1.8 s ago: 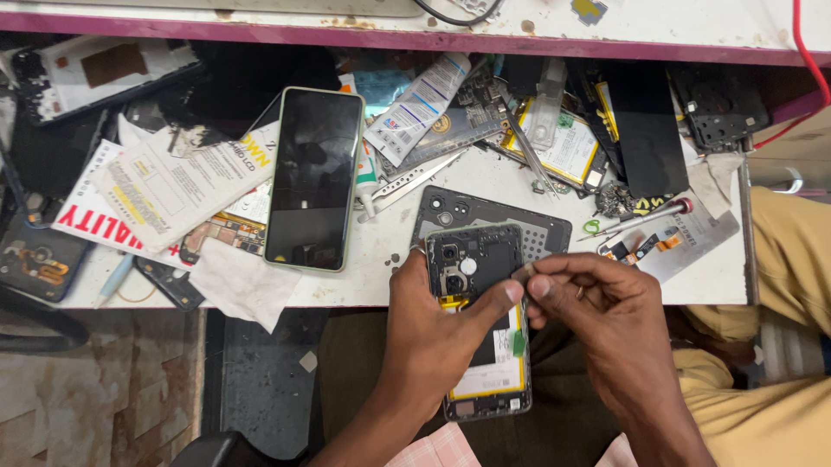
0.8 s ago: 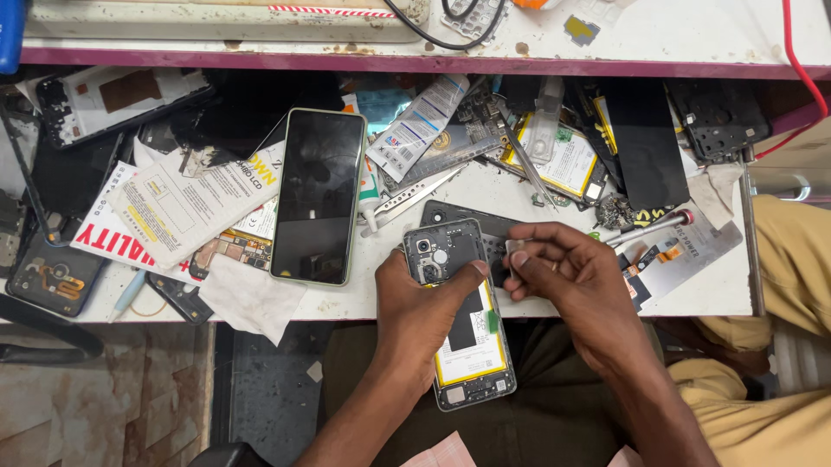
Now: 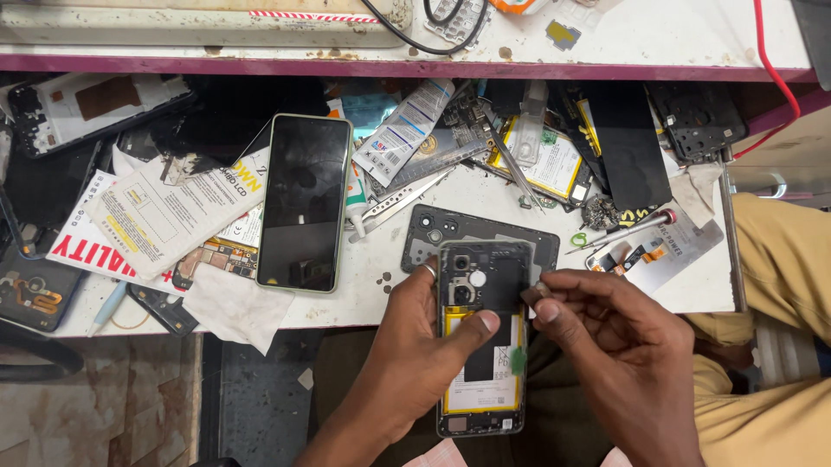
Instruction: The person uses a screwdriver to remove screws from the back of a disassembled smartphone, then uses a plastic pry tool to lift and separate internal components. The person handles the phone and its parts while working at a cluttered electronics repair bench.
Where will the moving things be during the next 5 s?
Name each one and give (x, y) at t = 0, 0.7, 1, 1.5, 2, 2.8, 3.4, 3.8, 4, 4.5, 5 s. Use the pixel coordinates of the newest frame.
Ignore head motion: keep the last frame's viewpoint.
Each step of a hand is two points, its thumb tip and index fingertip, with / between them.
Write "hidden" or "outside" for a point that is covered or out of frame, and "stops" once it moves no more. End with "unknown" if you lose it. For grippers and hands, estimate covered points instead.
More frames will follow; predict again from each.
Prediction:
opened smartphone with exposed yellow-edged battery: (483, 337) (512, 354) (513, 352) (512, 353) (511, 351) (509, 337) (458, 348) (445, 350) (472, 332) (535, 357) (536, 407)
small thin flat pry blade: (534, 296) (510, 296) (510, 296) (510, 297) (512, 293) hidden hidden hidden hidden hidden hidden
left hand: (499, 313)/(493, 274) (505, 318)/(531, 304) (507, 319)/(530, 305) (506, 317)/(531, 306) (509, 318)/(530, 307) (464, 282)/(485, 275) (394, 265)/(472, 265) (383, 269)/(461, 261) (385, 269)/(453, 267) (448, 271)/(484, 310) (489, 322)/(493, 345)
right hand: (549, 312)/(551, 278) (528, 305)/(530, 283) (528, 302)/(530, 283) (531, 303)/(532, 285) (530, 298)/(529, 278) (558, 330)/(546, 312) (493, 382)/(459, 329) (476, 394)/(455, 325) (480, 380)/(483, 316) (552, 359)/(543, 308) (552, 215)/(510, 234)

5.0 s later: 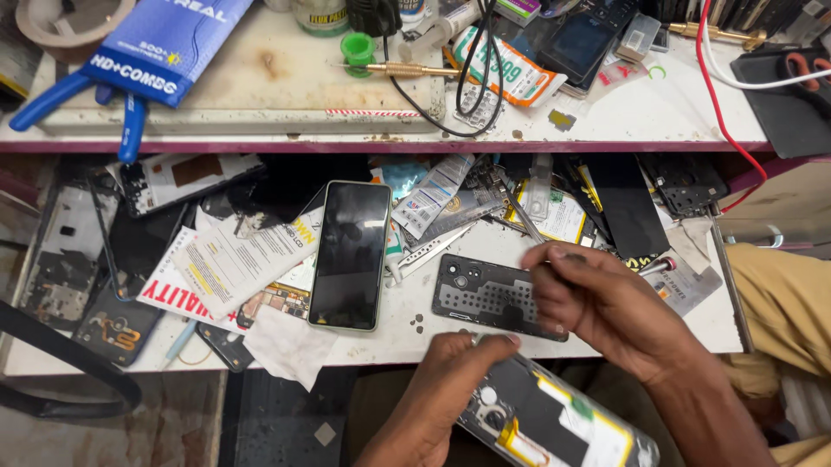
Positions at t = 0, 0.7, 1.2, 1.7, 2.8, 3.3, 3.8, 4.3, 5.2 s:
opened smartphone with exposed yellow-edged battery: (552, 415) (552, 424) (541, 324) (543, 300) (522, 301) (505, 296) (498, 291) (490, 293) (473, 287)
small thin flat pry blade: hidden hidden (678, 330) (580, 342) (590, 324) (564, 361) (549, 366) (546, 366) (531, 349)
left hand: (508, 344)/(512, 363) (516, 354)/(524, 366) (460, 291)/(496, 293) (456, 312)/(494, 280) (532, 362)/(492, 284) (526, 358)/(474, 284) (522, 354)/(466, 286) (518, 351)/(464, 286) (512, 338)/(480, 285)
right hand: (552, 253)/(520, 269) (598, 298)/(561, 325) (691, 345)/(667, 310) (593, 348)/(591, 327) (607, 322)/(596, 315) (579, 371)/(581, 352) (564, 376)/(573, 357) (563, 373)/(560, 360) (539, 359)/(546, 346)

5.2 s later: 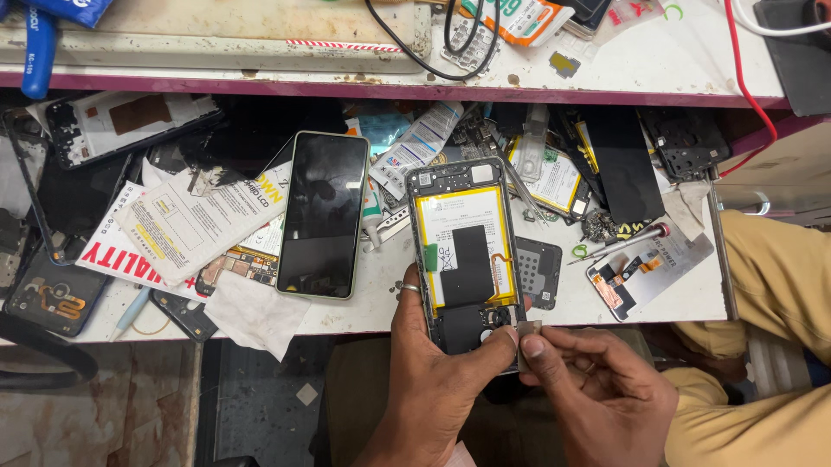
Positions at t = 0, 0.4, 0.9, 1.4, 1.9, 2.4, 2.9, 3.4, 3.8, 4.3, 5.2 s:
opened smartphone with exposed yellow-edged battery: (467, 267) (475, 268) (491, 274) (480, 267) (479, 269) (486, 271) (490, 274) (479, 273) stops
small thin flat pry blade: (527, 335) (533, 338) (539, 339) (536, 337) (538, 345) (535, 337) (543, 324) (543, 320) (537, 323) stops
left hand: (510, 329)/(475, 265) (512, 330)/(473, 253) (518, 339)/(487, 268) (515, 332)/(484, 259) (516, 329)/(475, 256) (517, 333)/(484, 264) (515, 338)/(490, 273) (504, 336)/(476, 261) (504, 332)/(477, 263) (504, 335)/(479, 270) (502, 339)/(473, 271)
right hand: (535, 346)/(543, 332) (547, 339)/(545, 323) (556, 329)/(543, 321) (555, 332)/(557, 317) (553, 338)/(555, 322) (555, 334)/(550, 318) (545, 341)/(544, 317) (542, 333)/(546, 308) (534, 334)/(543, 315) (525, 332)/(533, 310) (526, 330)/(525, 317)

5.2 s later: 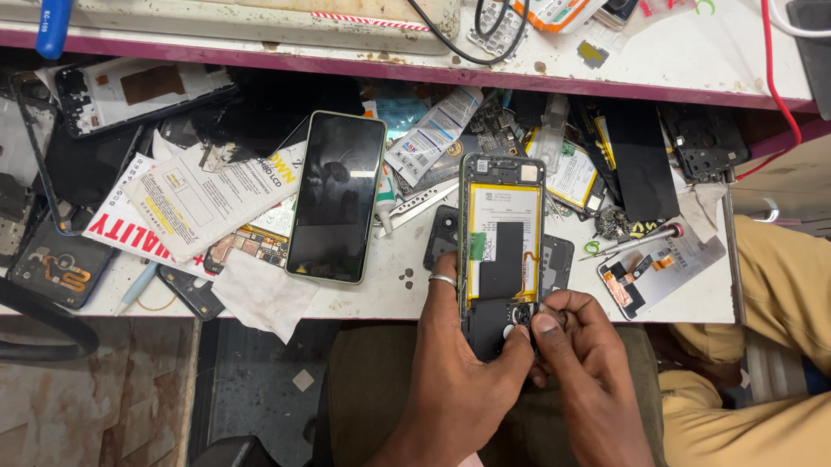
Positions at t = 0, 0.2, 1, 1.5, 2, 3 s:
opened smartphone with exposed yellow-edged battery: (500, 261) (512, 263) (501, 262) (501, 260) (517, 262) (475, 251)
small thin flat pry blade: (548, 313) (552, 314) (555, 317) (555, 314) (550, 310) (590, 240)
left hand: (524, 330)/(496, 259) (526, 329)/(480, 252) (525, 328)/(498, 253) (529, 325)/(496, 253) (520, 329)/(482, 259) (506, 309)/(475, 246)
right hand: (543, 321)/(542, 307) (543, 323)/(543, 310) (556, 328)/(566, 308) (545, 322)/(554, 304) (544, 318)/(539, 309) (624, 242)/(627, 229)

